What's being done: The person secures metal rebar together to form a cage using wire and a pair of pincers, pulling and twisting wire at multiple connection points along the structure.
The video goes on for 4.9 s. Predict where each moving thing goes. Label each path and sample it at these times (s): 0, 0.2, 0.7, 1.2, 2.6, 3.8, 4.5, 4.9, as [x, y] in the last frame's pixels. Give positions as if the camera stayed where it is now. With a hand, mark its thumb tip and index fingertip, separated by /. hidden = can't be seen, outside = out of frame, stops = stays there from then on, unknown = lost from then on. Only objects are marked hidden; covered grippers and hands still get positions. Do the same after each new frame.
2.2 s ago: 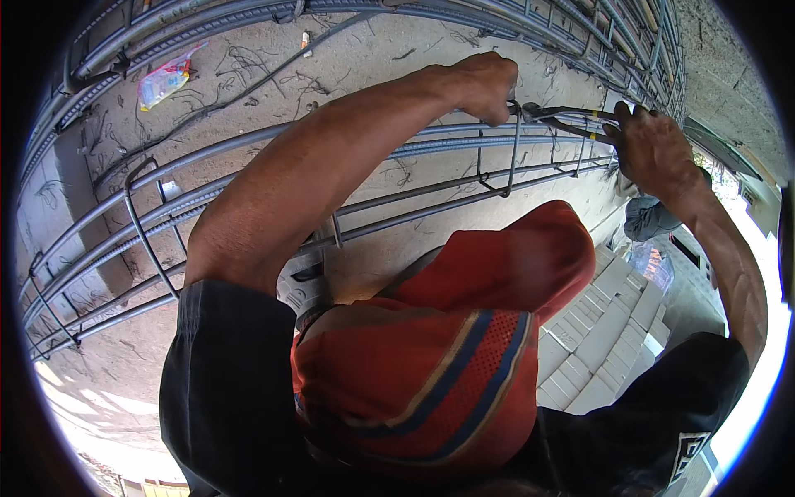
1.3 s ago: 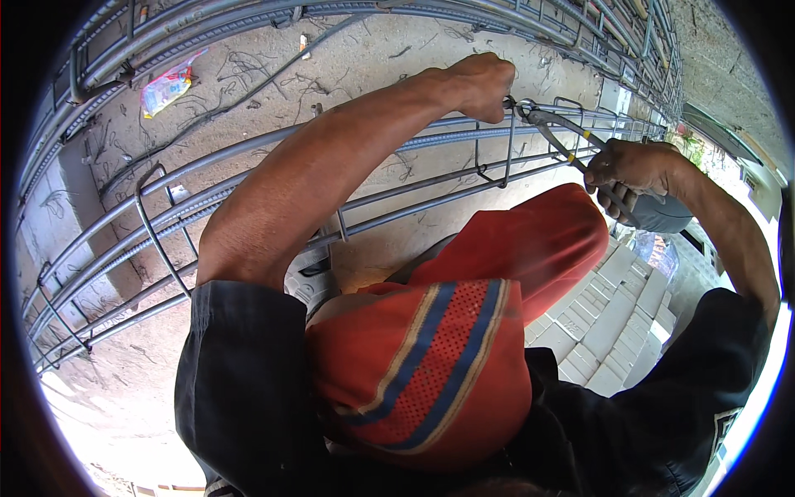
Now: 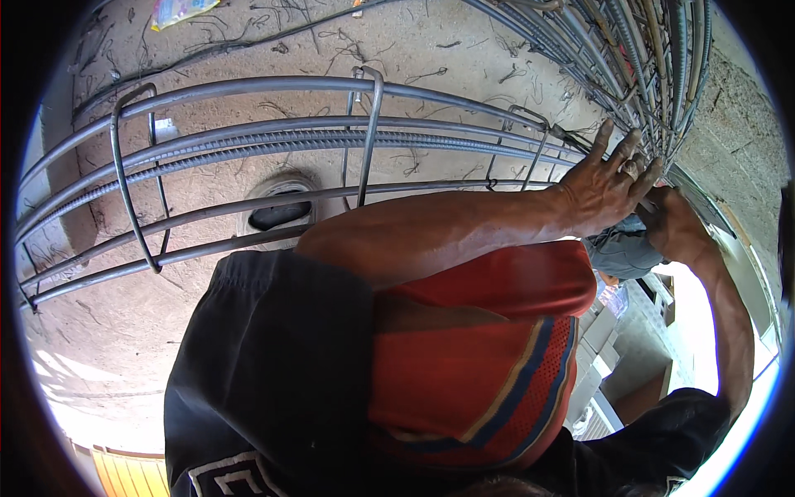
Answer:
steel pincers with yellow bands: [609, 171] [613, 181] [615, 169] [616, 173] [610, 171] [613, 216] [577, 175] [456, 259]
left hand: [627, 202]/[657, 162] [629, 213]/[646, 165] [618, 201]/[634, 153] [639, 195]/[650, 167] [629, 199]/[632, 185] [618, 233]/[651, 213] [486, 116]/[500, 72] [493, 202]/[497, 174]
right hand: [636, 214]/[636, 196] [639, 199]/[635, 223] [643, 201]/[650, 189] [655, 222]/[671, 163] [645, 220]/[652, 181] [618, 260]/[607, 231] [579, 228]/[589, 198] [452, 280]/[470, 254]

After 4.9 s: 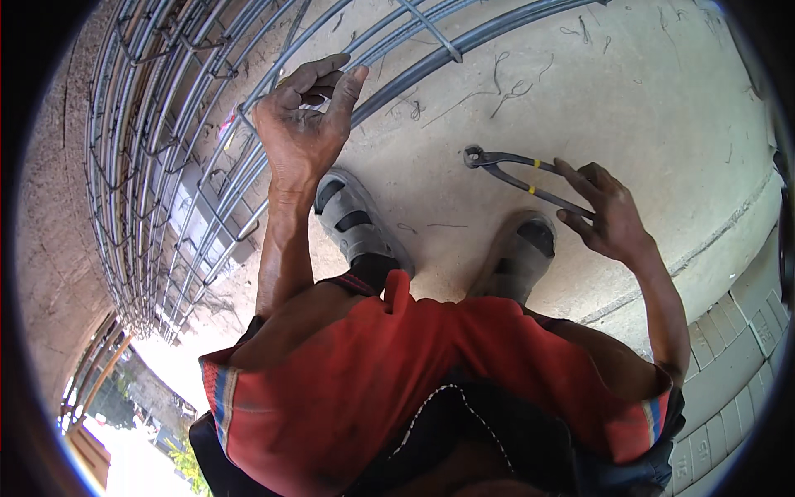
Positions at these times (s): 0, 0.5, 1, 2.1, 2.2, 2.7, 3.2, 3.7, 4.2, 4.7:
steel pincers with yellow bands: [533, 176] [410, 195] [434, 181] [421, 189] [420, 188] [413, 187] stops
folded piece of tie wire: hidden hidden hidden hidden hidden hidden [222, 310] [284, 274] [511, 87] outside
bundle of tie wires: hidden hidden [182, 360] [182, 360] [191, 347] [226, 303] [242, 290] stops
left hand: [362, 80]/[339, 62] [377, 285]/[375, 260] [256, 293]/[259, 291] [243, 308]/[241, 303] [248, 302]/[245, 296] [241, 294]/[239, 291] [220, 305]/[219, 304] [302, 268]/[305, 264] [371, 163]/[360, 131] [469, 111]/[445, 62]
right hand: [566, 215]/[561, 161] [457, 198]/[431, 170] [468, 160]/[460, 138] [457, 210]/[444, 191] [448, 208]/[435, 189] [436, 201]/[426, 183] [444, 214]/[429, 194] [348, 269]/[325, 242] [551, 151]/[535, 133] outside

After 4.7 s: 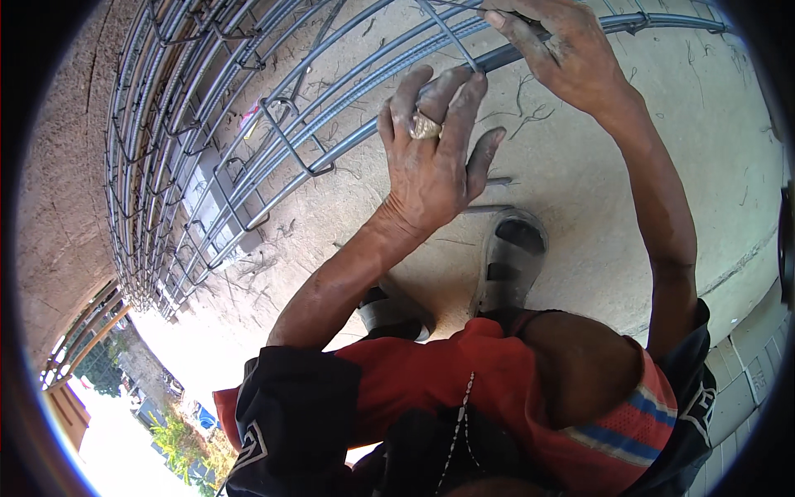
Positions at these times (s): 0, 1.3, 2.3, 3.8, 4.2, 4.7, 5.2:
folded piece of tie wire: [462, 7] [512, 22] [465, 55] [496, 77] [496, 82] [487, 60] [482, 56]
left hand: [493, 132]/[475, 81] [501, 153]/[467, 106] [476, 94]/[477, 84] [475, 98]/[491, 107] [475, 108]/[491, 120] [471, 77]/[476, 92] [463, 51]/[479, 68]
right hand: [509, 17]/[501, 9] [588, 41]/[570, 20] [492, 3]/outside [506, 61]/[501, 66] [501, 69]/[500, 65] [506, 54]/[508, 40] [493, 51]/[510, 59]

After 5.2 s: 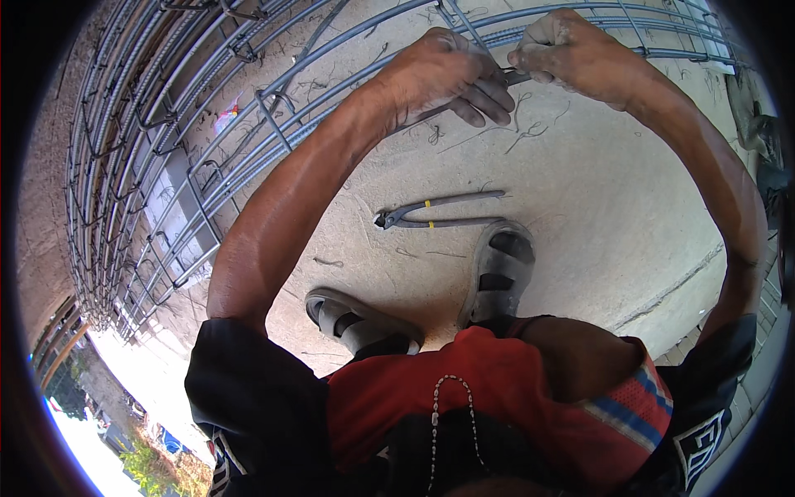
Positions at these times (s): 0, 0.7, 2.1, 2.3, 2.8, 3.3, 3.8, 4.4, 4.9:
steel pincers with yellow bands: [432, 214] [432, 214] [432, 214] [432, 214] [434, 207] [597, 162] [562, 118] [571, 93] [570, 91]
folded piece of tie wire: [508, 72] [494, 64] [519, 61] [512, 52] [504, 83] stops
left hand: [496, 65]/[503, 83] [497, 68]/[495, 58] [489, 89]/[492, 90] [489, 95]/[475, 103] [441, 249]/[433, 254] [589, 113]/[597, 140] [578, 70]/[617, 112] [552, 37]/[597, 91] [566, 54]/[597, 88]
right hand: [527, 70]/[536, 78] [499, 97]/[500, 71] [529, 52]/[537, 46] [530, 45]/[546, 39] [462, 223]/[451, 189] [642, 183]/[628, 147] [650, 89]/[628, 69] [619, 45]/[617, 49] [645, 112]/[637, 123]

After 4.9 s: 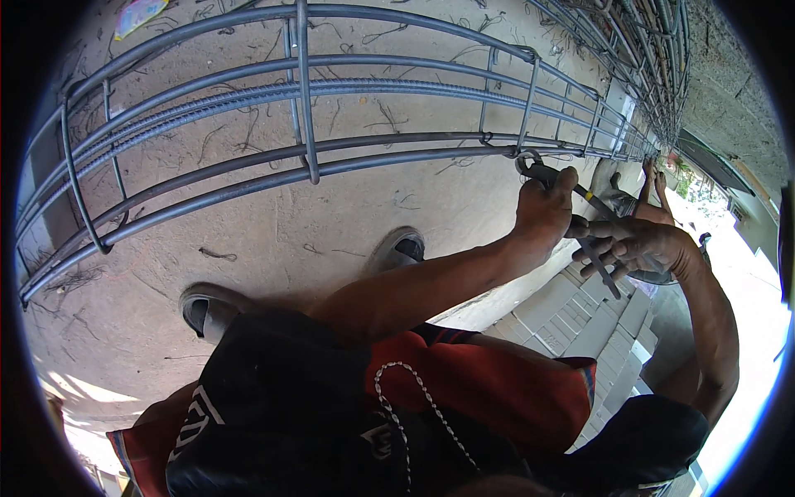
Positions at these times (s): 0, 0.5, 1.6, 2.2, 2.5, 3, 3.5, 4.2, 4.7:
steel pincers with yellow bands: [581, 214] [588, 208] [534, 227] [550, 238] [537, 238] [545, 229] [565, 218] [581, 252] [569, 237]
left hand: [574, 167]/[568, 188] [591, 160]/[595, 180] [553, 212]/[538, 223] [569, 201]/[562, 219] [567, 205]/[561, 223] [571, 201]/[559, 222] [585, 202]/[569, 222] [613, 257]/[589, 232] [583, 270]/[563, 192]
right hand: [611, 249]/[583, 225] [625, 253]/[614, 212] [513, 263]/[511, 277] [564, 298]/[521, 287] [553, 287]/[525, 301] [539, 291]/[549, 280] [579, 258]/[589, 248] [542, 294]/[540, 283] [526, 248]/[531, 211]

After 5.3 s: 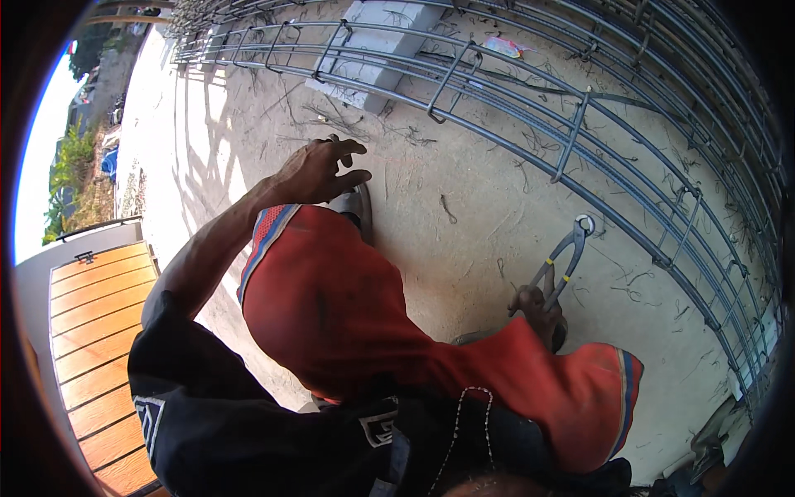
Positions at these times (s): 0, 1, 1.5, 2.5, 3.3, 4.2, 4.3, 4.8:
steel pincers with yellow bands: [558, 270] [537, 112] [484, 236] [457, 173] [467, 176] stops
folded piece of tie wire: hidden hidden hidden [262, 121] [377, 163] [524, 148] [528, 149] [564, 229]
left hand: [366, 178]/[359, 154] [456, 118]/[471, 139] [415, 147]/[427, 152] [267, 115]/[268, 122] [350, 126]/[358, 122] [334, 76]/[330, 74] [341, 66]/[335, 72] [330, 41]/[326, 34]
right hand: [519, 310]/[524, 297] [470, 132]/[492, 128] [443, 258]/[460, 242] [440, 201]/[449, 186] [402, 193]/[405, 185] [544, 154]/[534, 142] [544, 155]/[537, 147] [530, 208]/[508, 194]

